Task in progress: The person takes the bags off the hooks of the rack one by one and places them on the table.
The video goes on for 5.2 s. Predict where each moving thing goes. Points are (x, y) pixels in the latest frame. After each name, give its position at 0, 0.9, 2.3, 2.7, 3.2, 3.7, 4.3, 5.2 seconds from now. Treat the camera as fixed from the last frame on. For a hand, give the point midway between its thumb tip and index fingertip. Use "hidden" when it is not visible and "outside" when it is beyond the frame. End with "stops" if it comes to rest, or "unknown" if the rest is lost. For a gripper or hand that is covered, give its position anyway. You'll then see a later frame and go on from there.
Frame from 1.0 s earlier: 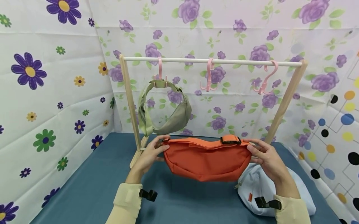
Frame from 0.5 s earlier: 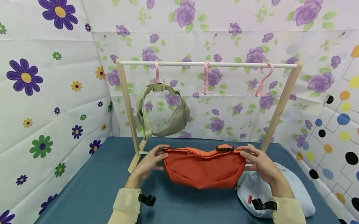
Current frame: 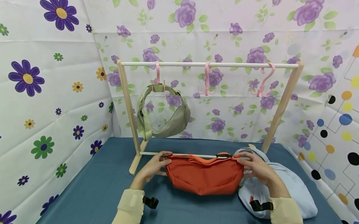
left hand: (170, 155) (171, 162) (170, 162) (167, 157) (170, 147) (162, 138) (156, 124) (144, 97)
right hand: (232, 156) (228, 163) (226, 165) (222, 159) (220, 155) (218, 153) (214, 139) (206, 109)

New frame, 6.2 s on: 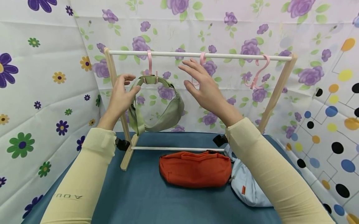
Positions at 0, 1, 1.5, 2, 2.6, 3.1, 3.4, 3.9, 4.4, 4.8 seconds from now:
light green shoulder bag: (166, 114) (168, 115) (166, 115) (160, 116) (150, 116) (145, 111) (144, 116) (146, 125) (146, 130) (146, 132)
left hand: (136, 82) (139, 83) (141, 88) (142, 89) (139, 85) (138, 72) (136, 75) (138, 83) (139, 89) (137, 91)
right hand: (179, 75) (151, 61) (145, 61) (146, 58) (145, 60) (145, 59) (145, 59) (145, 61) (155, 67) (166, 79)

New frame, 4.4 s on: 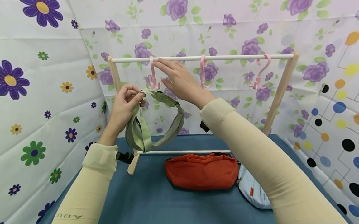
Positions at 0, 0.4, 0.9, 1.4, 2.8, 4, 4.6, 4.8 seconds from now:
light green shoulder bag: (149, 134) (149, 135) (153, 137) (163, 139) (175, 134) (146, 155) (137, 166) (136, 168)
left hand: (141, 94) (140, 96) (136, 96) (134, 98) (136, 129) (115, 129) (110, 135) unknown
right hand: (156, 72) (167, 83) (175, 105) (174, 116) (187, 101) (173, 133) (165, 145) (164, 147)

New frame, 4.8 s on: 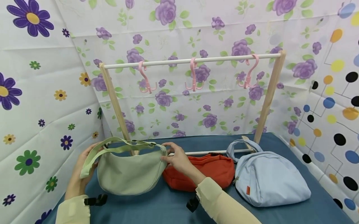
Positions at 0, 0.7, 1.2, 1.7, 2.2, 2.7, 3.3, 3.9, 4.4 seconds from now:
light green shoulder bag: (131, 172) (126, 180) (125, 182) stops
right hand: (159, 149) (155, 156) (154, 160) (150, 165) (144, 172) (139, 180) stops

